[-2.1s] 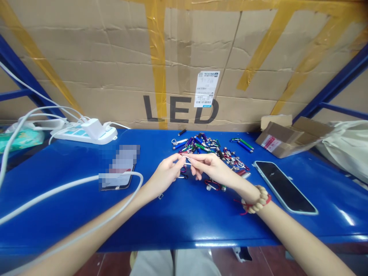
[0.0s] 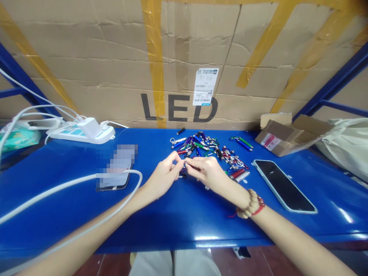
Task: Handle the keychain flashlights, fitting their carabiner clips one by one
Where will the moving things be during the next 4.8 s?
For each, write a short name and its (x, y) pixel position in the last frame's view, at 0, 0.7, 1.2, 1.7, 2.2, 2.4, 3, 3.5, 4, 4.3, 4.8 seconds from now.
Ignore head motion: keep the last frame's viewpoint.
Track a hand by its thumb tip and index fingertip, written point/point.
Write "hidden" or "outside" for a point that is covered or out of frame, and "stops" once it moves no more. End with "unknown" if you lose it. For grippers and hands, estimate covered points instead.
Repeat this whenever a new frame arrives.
silver keychain flashlight: (182, 163) (182, 167) (172, 157) (173, 159) (179, 162) (185, 154) (181, 157) (182, 162) (178, 154) (179, 152) (181, 166)
silver carabiner clip: (186, 163) (198, 146) (202, 144) hidden hidden hidden hidden hidden hidden hidden hidden
left hand: (186, 160)/(180, 167) (189, 165)/(189, 172) (179, 153)/(180, 157) (179, 159)/(183, 152) (186, 164)/(187, 157) (184, 158)/(184, 154) (189, 162)/(180, 164) (191, 167)/(186, 164) (184, 155)/(184, 152) (185, 155)/(186, 158) (193, 168)/(192, 173)
right hand: (184, 167)/(186, 172) (200, 148)/(196, 148) (208, 147)/(200, 144) (194, 158)/(189, 156) (188, 158)/(186, 156) (193, 152)/(192, 149) (189, 158)/(187, 161) (195, 151)/(196, 166) (188, 157)/(191, 170) (190, 153)/(191, 161) (186, 160)/(197, 173)

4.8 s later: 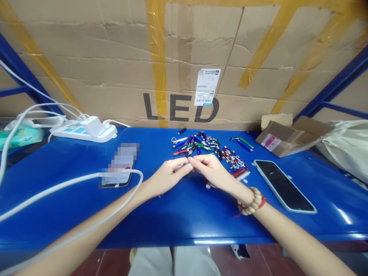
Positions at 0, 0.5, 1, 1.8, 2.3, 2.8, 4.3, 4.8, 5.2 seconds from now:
silver keychain flashlight: (183, 165) (190, 163) (188, 161) (181, 154) (175, 161) (175, 161) (178, 162) stops
green keychain flashlight: (247, 143) (247, 143) (247, 143) (247, 143) (247, 143) (247, 143) hidden hidden (255, 136)
green carabiner clip: (236, 138) (236, 138) (236, 138) (236, 138) (236, 138) (236, 138) (236, 138) (236, 138) (244, 133)
left hand: (194, 166)/(193, 172) (193, 158)/(193, 170) (191, 157)/(193, 166) (184, 152)/(186, 159) (179, 159)/(182, 159) (178, 158)/(180, 158) (173, 154)/(177, 153) (178, 156)/(179, 155) (178, 156)/(180, 156)
right hand: (188, 159)/(199, 172) (196, 150)/(201, 169) (191, 153)/(193, 160) (199, 146)/(198, 146) (192, 156)/(191, 156) (192, 163)/(191, 164) (242, 142)/(243, 136) (244, 145)/(241, 146) (253, 134)/(247, 132)

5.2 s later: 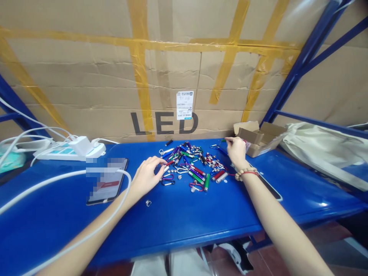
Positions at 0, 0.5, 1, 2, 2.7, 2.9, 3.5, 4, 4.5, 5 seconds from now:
green keychain flashlight: (228, 142) (174, 158) (164, 158) (166, 164) (162, 167) (162, 169) (163, 170) (163, 169) (161, 170) (160, 180)
green carabiner clip: (223, 140) (183, 153) hidden hidden hidden hidden hidden hidden (173, 163) (175, 161)
left hand: (164, 166)/(167, 166) (168, 159)/(169, 156) (173, 164)/(173, 162) (175, 167)/(175, 171) (172, 165)/(165, 179) (172, 165)/(170, 177) (171, 166)/(167, 179) (172, 164)/(168, 177) (173, 165)/(170, 176) (176, 165)/(173, 179)
right hand: (227, 141)/(224, 139) (181, 154)/(180, 152) (173, 166)/(170, 156) (172, 165)/(169, 164) (171, 171)/(167, 168) (173, 174)/(166, 171) (172, 175)/(166, 172) (173, 171)/(169, 171) (176, 165)/(171, 162) (175, 166)/(171, 162)

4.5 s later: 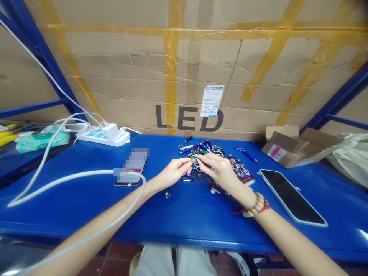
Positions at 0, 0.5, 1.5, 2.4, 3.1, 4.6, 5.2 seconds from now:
green keychain flashlight: (189, 166) (186, 175) (187, 172) (185, 166) (188, 166) (186, 167) (189, 165)
green carabiner clip: (195, 159) (197, 157) (205, 152) hidden hidden hidden hidden
left hand: (196, 162)/(191, 172) (200, 162)/(195, 176) (197, 160)/(198, 164) (198, 165)/(196, 162) (195, 165)/(198, 164) (195, 163)/(195, 169) (197, 163)/(196, 172)
right hand: (199, 163)/(194, 158) (198, 163)/(193, 158) (207, 155)/(204, 149) (196, 158)/(195, 162) (196, 159)/(194, 161) (194, 161)/(193, 162) (195, 162)/(192, 165)

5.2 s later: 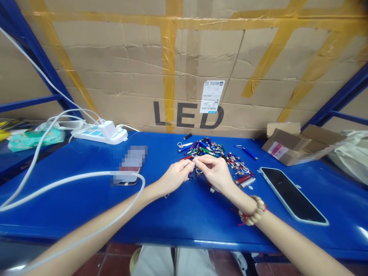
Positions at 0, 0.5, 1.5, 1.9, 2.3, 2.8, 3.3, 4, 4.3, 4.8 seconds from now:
green keychain flashlight: (187, 163) (188, 163) (187, 165) (188, 161) (189, 162) (186, 161) (184, 158) (178, 155) (170, 148) (168, 144)
left hand: (196, 162)/(195, 171) (196, 160)/(191, 170) (194, 164)/(195, 166) (193, 161)/(194, 159) (194, 163)/(196, 163) (197, 157)/(197, 161) (191, 158)/(192, 157) (189, 163)/(187, 157) (174, 149)/(174, 150) (174, 149)/(169, 151)
right hand: (194, 160)/(191, 163) (194, 160)/(192, 161) (194, 157)/(204, 172) (195, 158)/(193, 157) (195, 157)/(193, 157) (202, 146)/(193, 150) (202, 149)/(197, 147) (176, 151)/(180, 153) (171, 143)/(173, 146) (170, 144)/(172, 143)

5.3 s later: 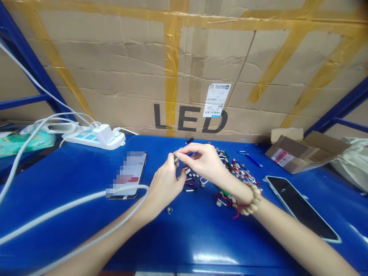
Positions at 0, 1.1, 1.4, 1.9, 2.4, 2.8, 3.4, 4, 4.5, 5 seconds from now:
green keychain flashlight: (175, 160) (170, 160) (168, 161) (172, 167) (181, 170) (178, 162) (190, 174) (198, 195) (195, 192) (195, 192)
left hand: (183, 169)/(179, 163) (169, 162)/(172, 168) (168, 165)/(168, 172) (182, 183)/(168, 172) (194, 195)/(174, 179) (183, 164)/(178, 164) (188, 172)/(193, 174) (205, 201)/(206, 195) (191, 170)/(194, 171) (181, 165)/(186, 164)
right hand: (177, 154)/(174, 156) (167, 155)/(165, 157) (168, 154)/(165, 161) (172, 161)/(169, 163) (185, 167)/(181, 168) (191, 158)/(191, 159) (199, 162)/(199, 163) (202, 167)/(201, 166) (230, 151)/(227, 149) (227, 160)/(229, 157)

